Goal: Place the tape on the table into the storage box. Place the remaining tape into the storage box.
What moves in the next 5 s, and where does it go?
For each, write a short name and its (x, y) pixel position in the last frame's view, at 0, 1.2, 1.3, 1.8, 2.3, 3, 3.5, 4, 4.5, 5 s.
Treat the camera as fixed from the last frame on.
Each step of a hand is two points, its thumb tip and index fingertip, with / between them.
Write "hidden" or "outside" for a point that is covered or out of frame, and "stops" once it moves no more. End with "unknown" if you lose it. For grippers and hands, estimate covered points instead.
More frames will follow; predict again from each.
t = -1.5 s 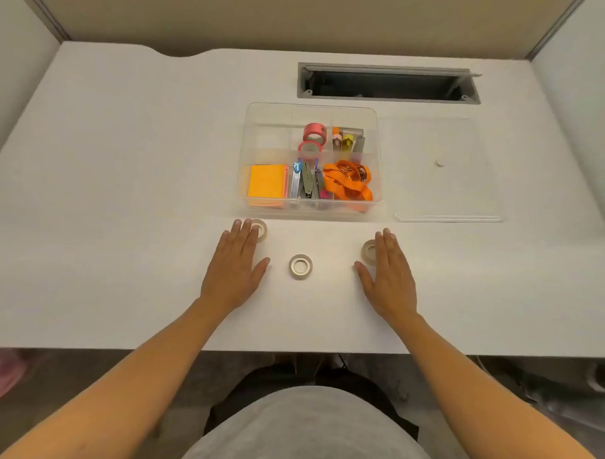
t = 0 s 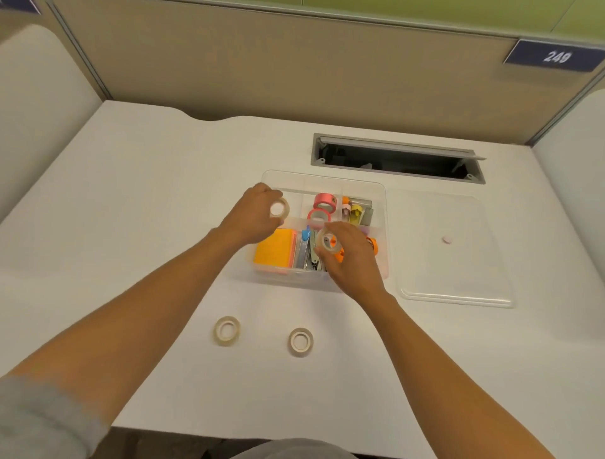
small whitish tape roll: (331, 241) (299, 200) (291, 197) (281, 210) stops
yellowish clear tape roll: (227, 330) (227, 330) (227, 330) (227, 330) (227, 330) (227, 330) (227, 330) (227, 330) (241, 331) (264, 243)
small whitish tape roll: (301, 342) (301, 342) (301, 342) (301, 342) (301, 342) (301, 342) (301, 342) (301, 342) (297, 331) (306, 261)
left hand: (282, 220)/(279, 194) (270, 180)/(271, 171) (267, 189)/(263, 178) (262, 208)/(260, 190) (260, 206)/(259, 190) (260, 207)/(258, 191) (252, 204)/(240, 191) (249, 330)/(239, 293) (246, 341)/(251, 314) (276, 253)/(271, 226)
right hand: (318, 247)/(325, 226) (293, 211)/(292, 188) (289, 209)/(282, 186) (286, 217)/(269, 207) (286, 218)/(270, 213) (285, 218)/(269, 213) (291, 211)/(287, 191) (290, 338)/(292, 305) (290, 343)/(288, 317) (293, 269)/(300, 246)

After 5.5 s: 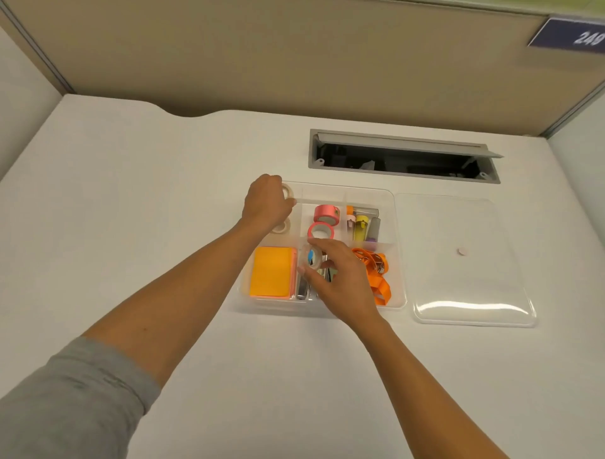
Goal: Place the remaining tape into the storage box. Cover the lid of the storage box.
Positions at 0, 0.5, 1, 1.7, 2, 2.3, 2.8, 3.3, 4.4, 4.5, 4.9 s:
yellowish clear tape roll: (285, 194) (286, 200) (287, 207) hidden hidden hidden hidden hidden hidden hidden hidden
small whitish tape roll: (315, 257) (305, 255) (306, 242) (280, 203) (279, 202) (279, 205) stops
left hand: (297, 199)/(281, 187) (300, 200)/(283, 197) (288, 191)/(275, 193) (253, 204)/(248, 204) (255, 202)/(250, 202) (255, 202)/(250, 202) (255, 202)/(249, 203) (252, 240)/(238, 230) (241, 283)/(238, 269) (241, 282)/(238, 268) (251, 275)/(238, 265)
right hand: (300, 263)/(308, 238) (293, 264)/(301, 239) (294, 252)/(303, 229) (290, 208)/(285, 204) (287, 209)/(285, 202) (285, 213)/(284, 204) (288, 210)/(281, 195) (404, 237)/(407, 231) (467, 329)/(488, 336) (464, 326)/(467, 325) (477, 307)/(494, 301)

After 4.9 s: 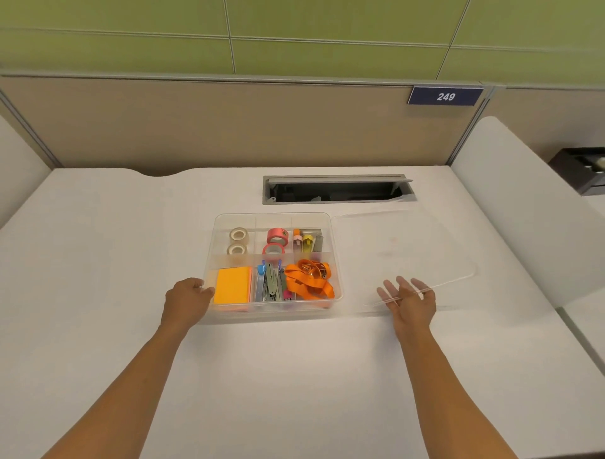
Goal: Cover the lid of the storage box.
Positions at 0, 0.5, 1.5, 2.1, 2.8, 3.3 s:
clear plastic box lid: (397, 254) (320, 188) (275, 263) stops
left hand: (211, 286)/(202, 282) (197, 229)/(205, 243) (201, 283)/(202, 283) (206, 285)/(201, 283) (210, 283)/(201, 268) (232, 241)/(212, 227)
right hand: (398, 289)/(410, 282) (383, 245)/(378, 241) (343, 259)/(343, 240) (338, 254)/(333, 236) (337, 249)/(333, 237) (312, 228)/(322, 214)

